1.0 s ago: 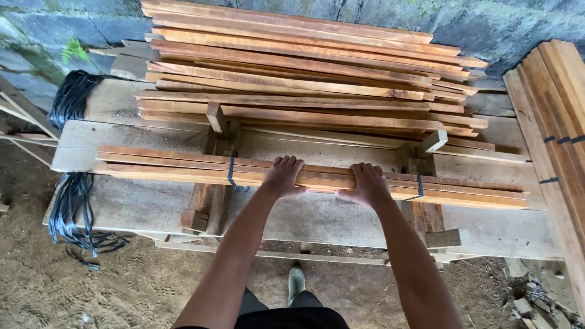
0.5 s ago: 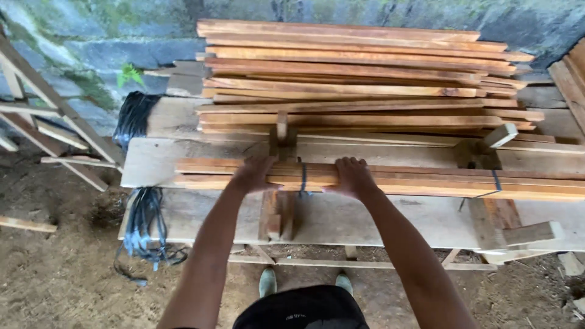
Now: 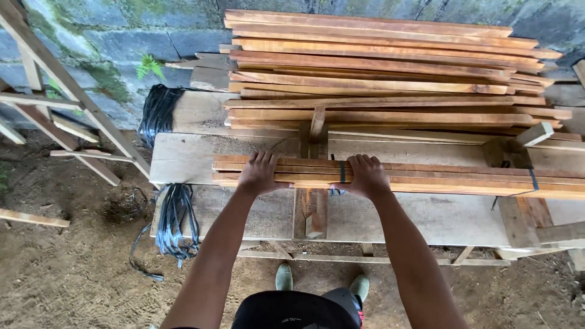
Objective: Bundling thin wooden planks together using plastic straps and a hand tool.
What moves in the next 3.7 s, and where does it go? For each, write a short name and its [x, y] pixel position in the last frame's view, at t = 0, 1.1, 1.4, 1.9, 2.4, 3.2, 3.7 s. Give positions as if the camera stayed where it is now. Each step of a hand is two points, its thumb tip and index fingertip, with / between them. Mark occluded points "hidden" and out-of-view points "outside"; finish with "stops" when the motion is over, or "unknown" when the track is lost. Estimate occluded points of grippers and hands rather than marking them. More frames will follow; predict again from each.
strapped bundle of thin wooden planks: [431, 178] [424, 175] [425, 178] [420, 178] [421, 179] [418, 175] [424, 181]
left hand: [287, 190]/[276, 158] [283, 186]/[276, 155] [234, 184]/[224, 156] [190, 157]/[205, 156] [204, 155]/[216, 158] [236, 154]/[236, 148] [263, 161]/[254, 160]
right hand: [335, 186]/[350, 163] [334, 185]/[349, 162] [334, 188]/[349, 163] [278, 189]/[293, 158] [260, 186]/[278, 162] [261, 184]/[276, 160] [275, 187]/[280, 159]

